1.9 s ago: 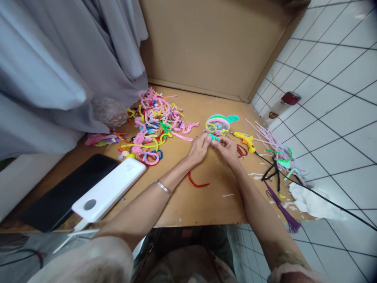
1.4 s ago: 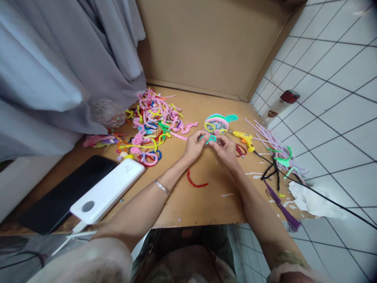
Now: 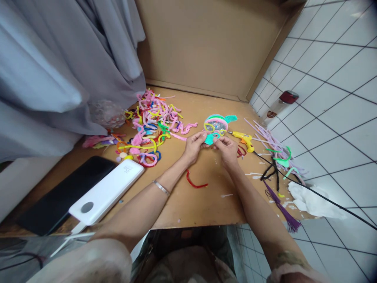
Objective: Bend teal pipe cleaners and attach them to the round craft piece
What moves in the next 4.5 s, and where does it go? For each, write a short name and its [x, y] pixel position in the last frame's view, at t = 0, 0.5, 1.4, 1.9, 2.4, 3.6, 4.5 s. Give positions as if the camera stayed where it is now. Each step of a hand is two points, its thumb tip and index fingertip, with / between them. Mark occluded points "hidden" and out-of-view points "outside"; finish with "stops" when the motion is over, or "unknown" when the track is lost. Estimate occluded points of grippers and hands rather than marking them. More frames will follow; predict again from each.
left hand: [209, 134]/[210, 135] [215, 141]/[214, 134] [211, 139]/[213, 140] [210, 138]/[213, 142] [210, 137]/[211, 140] [214, 138]/[213, 137] [217, 139]/[215, 134]

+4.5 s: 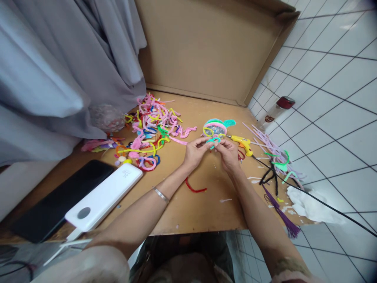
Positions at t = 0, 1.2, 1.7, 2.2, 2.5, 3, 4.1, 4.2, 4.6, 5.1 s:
left hand: [216, 143]/[213, 139] [210, 140]/[208, 134] [211, 141]/[207, 134] [214, 143]/[207, 138] [212, 142]/[209, 138] [213, 142]/[209, 137] [212, 142]/[210, 138] [212, 141]/[210, 139] [212, 140]/[211, 141] [211, 139]/[210, 144]

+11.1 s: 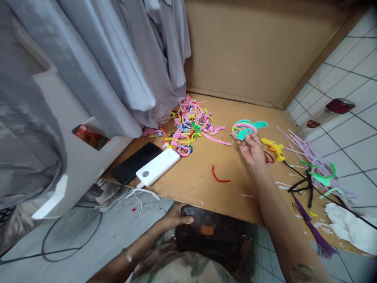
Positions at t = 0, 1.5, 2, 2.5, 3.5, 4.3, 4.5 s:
teal pipe cleaner piece: [244, 134] [242, 143] [239, 144] [240, 144] [244, 142] [237, 148] [236, 149]
clear round plastic container: [161, 114] [165, 109] [173, 103] stops
left hand: [194, 223]/[197, 210] [164, 109]/[163, 109] [160, 124]/[159, 123] [172, 111]/[170, 117] [242, 142]/[239, 141] [237, 147]/[234, 146] [236, 147]/[233, 147]
right hand: [243, 134]/[249, 135] [243, 143]/[246, 143] [241, 143]/[243, 144] [242, 143]/[244, 144] [246, 143]/[247, 143] [239, 143]/[240, 145] [238, 144]/[239, 145]

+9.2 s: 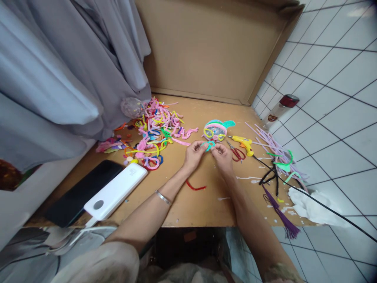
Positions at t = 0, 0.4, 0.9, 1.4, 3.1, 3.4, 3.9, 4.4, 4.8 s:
teal pipe cleaner piece: [210, 146] [209, 148] [209, 148] [209, 149] [221, 144] [230, 139] [226, 142] stops
left hand: [209, 144]/[206, 145] [210, 145]/[207, 148] [210, 146]/[208, 150] [209, 146]/[207, 152] [131, 87]/[116, 66] [139, 87]/[129, 76] [163, 111]/[160, 105] [154, 113]/[158, 103] [150, 123]/[161, 108]
right hand: [210, 147]/[211, 150] [208, 147]/[209, 150] [208, 148]/[210, 151] [208, 147]/[209, 151] [225, 141]/[225, 147] [233, 139]/[234, 141] [229, 139]/[228, 142] stops

